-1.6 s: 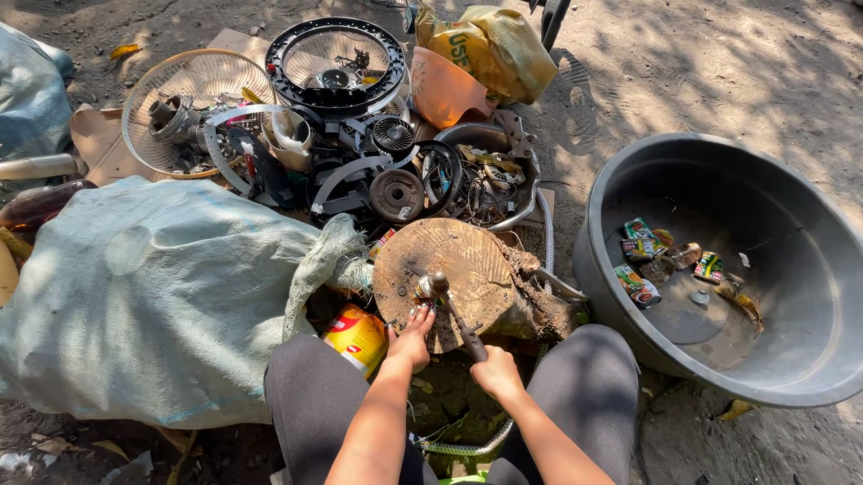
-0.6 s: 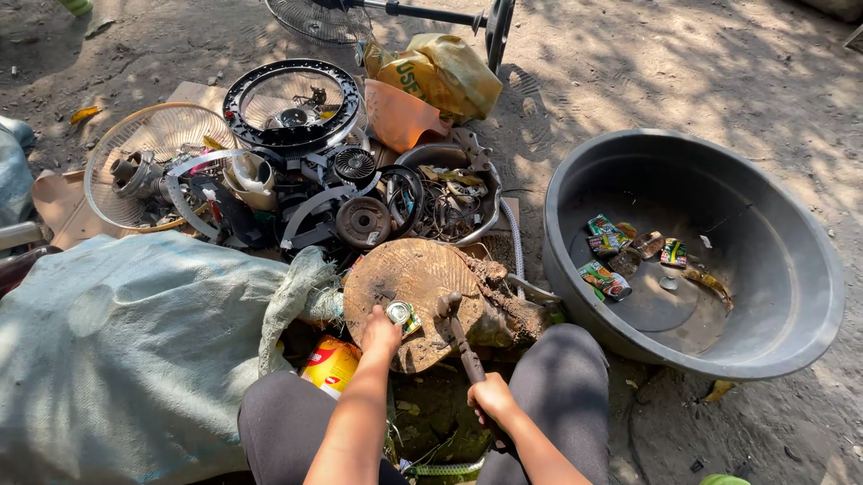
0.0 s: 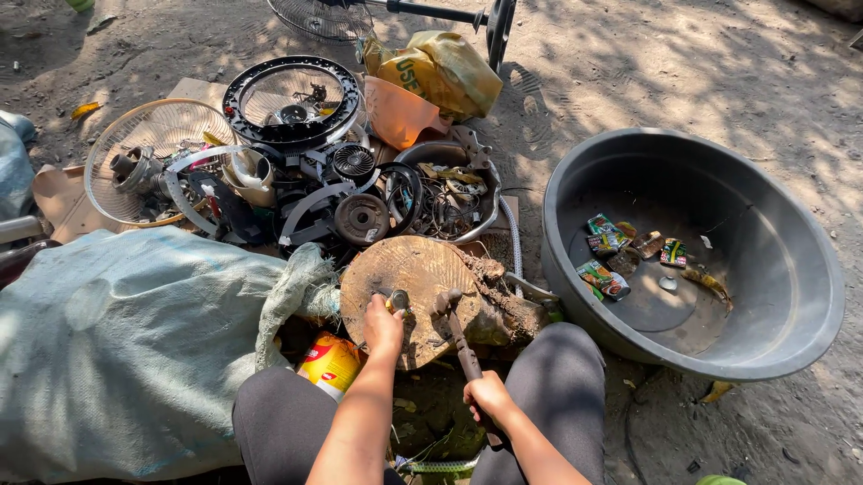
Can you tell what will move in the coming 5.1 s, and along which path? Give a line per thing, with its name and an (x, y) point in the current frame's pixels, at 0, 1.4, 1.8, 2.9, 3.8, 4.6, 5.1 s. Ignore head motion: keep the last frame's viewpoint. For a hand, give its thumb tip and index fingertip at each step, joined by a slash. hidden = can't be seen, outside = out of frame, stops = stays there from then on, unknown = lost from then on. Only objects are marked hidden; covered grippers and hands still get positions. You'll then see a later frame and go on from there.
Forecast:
metal hammer: (464, 350) (435, 333) (449, 344) (448, 349) (438, 329) (439, 328) (444, 336)
small green-labelled tin can: (398, 303) (411, 310) (408, 306) (411, 303) (416, 303) (410, 310) (410, 312)
left hand: (399, 313)/(384, 306) (384, 356)/(400, 316) (383, 358)/(394, 318) (402, 362)/(406, 320) (405, 335)/(393, 308) (405, 328)/(409, 333) (405, 330)/(409, 333)
right hand: (469, 395)/(469, 397) (447, 377)/(455, 381) (460, 389)/(466, 389) (466, 399)/(468, 400) (453, 378)/(453, 372) (455, 380)/(456, 379) (461, 386)/(463, 384)

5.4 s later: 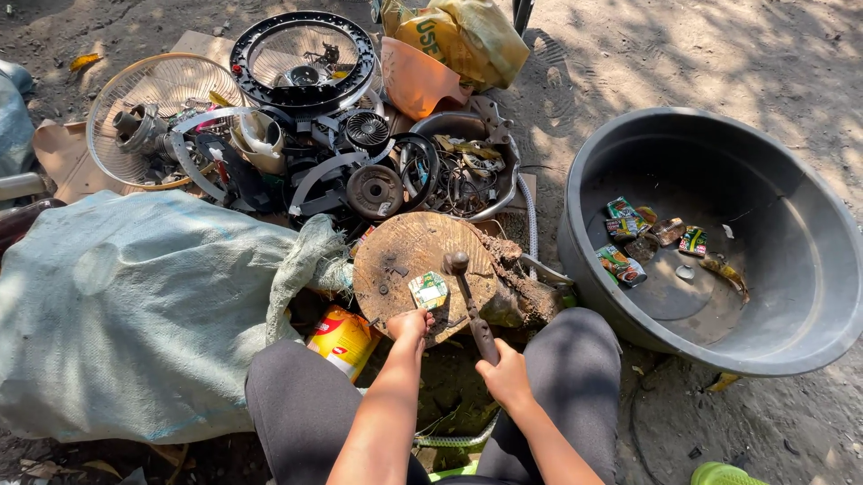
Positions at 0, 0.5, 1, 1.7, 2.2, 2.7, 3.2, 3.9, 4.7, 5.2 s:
metal hammer: (473, 313) (464, 318) (452, 281) (442, 277) stops
small green-labelled tin can: (429, 291) (430, 290) (399, 308) (432, 309) (565, 242) (682, 216) stops
left hand: (421, 309)/(424, 312) (425, 309)/(425, 312) (398, 327)/(397, 329) (426, 328)/(423, 329) (489, 331)/(483, 329) (437, 336)/(432, 332) (380, 340)/(373, 335) (327, 310)/(318, 311) (274, 287)/(273, 295) (278, 296)/(279, 300)
right hand: (483, 364)/(485, 359) (474, 368)/(475, 362) (457, 326)/(470, 305) (440, 313)/(457, 302) (569, 251)/(566, 251) (468, 328)/(473, 313) (395, 346)/(395, 330) (339, 321)/(332, 305) (306, 313)/(308, 306) (295, 319)/(306, 311)

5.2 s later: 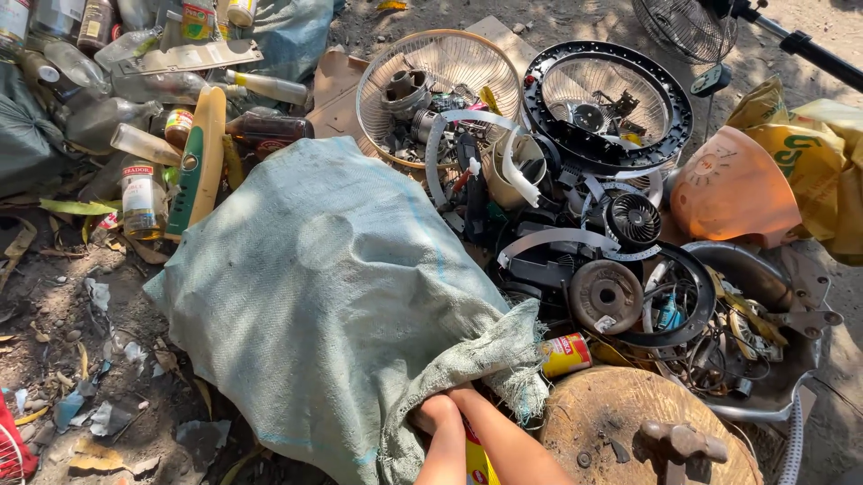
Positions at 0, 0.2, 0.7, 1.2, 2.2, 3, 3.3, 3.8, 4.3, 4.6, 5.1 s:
metal hammer: (677, 470) (677, 470) (677, 470) (623, 447) outside outside outside outside outside outside outside
small yellow-orange tin can: hidden hidden (493, 395) (541, 431) outside (603, 477) (581, 475) (583, 482) (573, 472) stops
round wooden stump block: (650, 442) (650, 442) (650, 442) (650, 442) (650, 442) (650, 442) (650, 442) (650, 442) (582, 405) (588, 418) (585, 418)
left hand: (434, 339)/(430, 339) (437, 338)/(435, 338) (476, 380)/(475, 379) (523, 421)/(523, 423) outside/(577, 449) (575, 484)/(595, 460) outside/(587, 483) outside outside outside outside
right hand: (442, 384)/(453, 376) (441, 382)/(457, 378) (503, 415)/(510, 387) outside/(632, 463) outside outside outside outside outside outside (724, 474)/(732, 457)

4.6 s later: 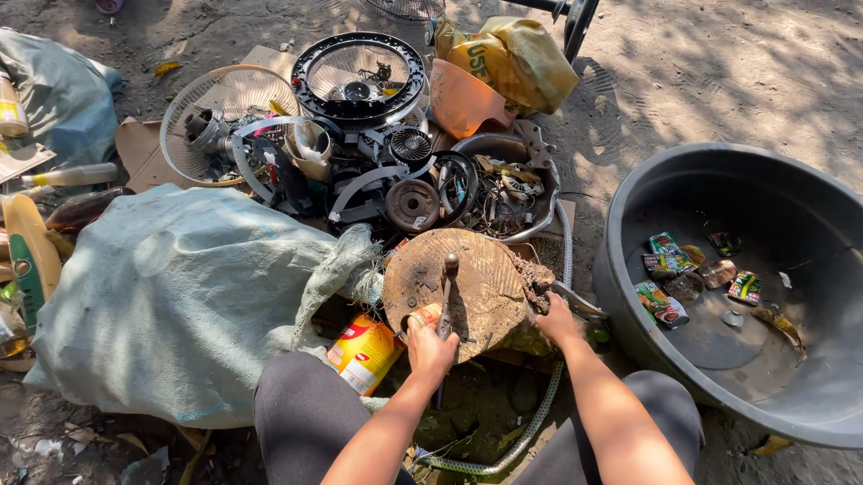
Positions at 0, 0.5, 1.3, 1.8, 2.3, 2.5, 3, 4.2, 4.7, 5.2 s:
metal hammer: (446, 317) (444, 316) (443, 324) (445, 328) (462, 328) (475, 325) (513, 336) (517, 355) (496, 364) (496, 366)
small yellow-orange tin can: (423, 321) (423, 317) (419, 325) (426, 329) (453, 324) (462, 322) (448, 313) (473, 317) stops
left hand: (454, 339)/(443, 340) (452, 335)/(444, 343) (448, 348)/(440, 355) (453, 347)/(447, 359) (472, 344)/(468, 345) (481, 343)/(478, 347) (441, 326)/(434, 307) (443, 348)/(462, 324) (439, 352)/(461, 324) (438, 354)/(459, 323)
right hand: (538, 316)/(548, 292) (543, 278)/(548, 267) (541, 297)/(550, 287) (538, 332)/(552, 322) (460, 393)/(466, 353) (463, 400)/(462, 356) (505, 382)/(505, 376) (506, 401)/(510, 403) (497, 414)/(502, 418) (499, 416)/(505, 411)

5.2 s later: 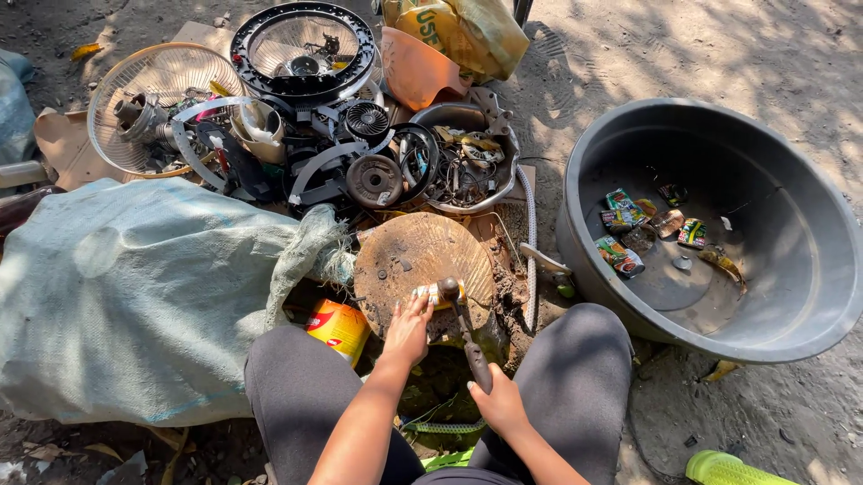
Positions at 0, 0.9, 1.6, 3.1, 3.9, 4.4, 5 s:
metal hammer: (468, 339) (474, 334) (487, 331) (472, 337) (473, 337) (469, 335) (469, 331)
left hand: (411, 334)/(429, 302) (416, 338)/(430, 310) (413, 344)/(432, 302) (408, 356)/(430, 314) stops
right hand: (474, 387)/(480, 382) (481, 382)/(483, 383) (492, 373)/(495, 371) (485, 384)/(486, 386) (486, 385)/(491, 388) (480, 380)/(483, 381) (484, 376)/(485, 375)

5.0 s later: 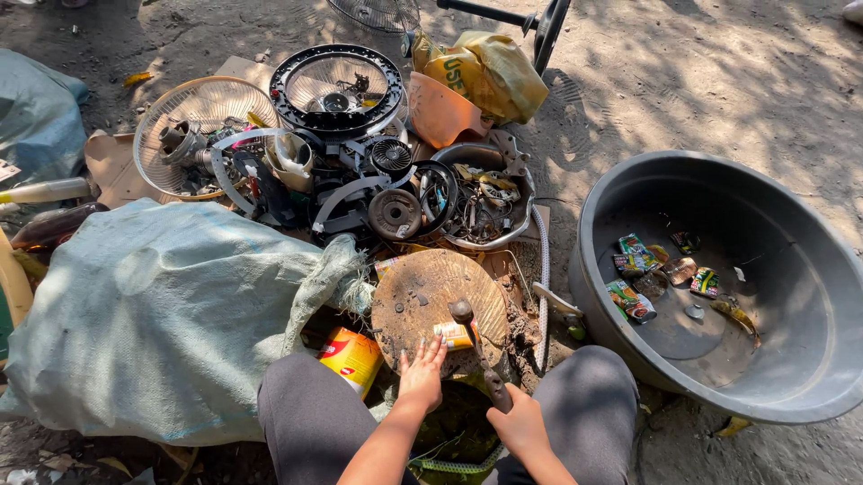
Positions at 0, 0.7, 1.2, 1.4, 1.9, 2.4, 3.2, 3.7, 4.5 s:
metal hammer: (484, 364) (492, 367) (503, 368) (470, 369) (472, 361) (504, 373) (505, 358) (484, 361) (488, 360)
small yellow-orange tin can: (454, 335) (457, 339) (450, 364) (475, 351) (470, 346) (461, 329) (452, 326) stops
left hand: (421, 382)/(444, 342) (418, 385)/(443, 346) (449, 382)/(420, 339) (449, 377)/(439, 337) (444, 347)/(450, 331) (446, 349)/(447, 331) (438, 342)/(429, 320) (435, 344)/(433, 327) (434, 346)/(434, 328)
right hand: (497, 412)/(498, 410) (502, 419)/(503, 421) (495, 398)/(496, 399) (462, 398)/(461, 397) (469, 395)/(472, 395) (496, 406)/(498, 406) (505, 408)/(503, 396) (491, 407)/(492, 404) (494, 410)/(492, 405)

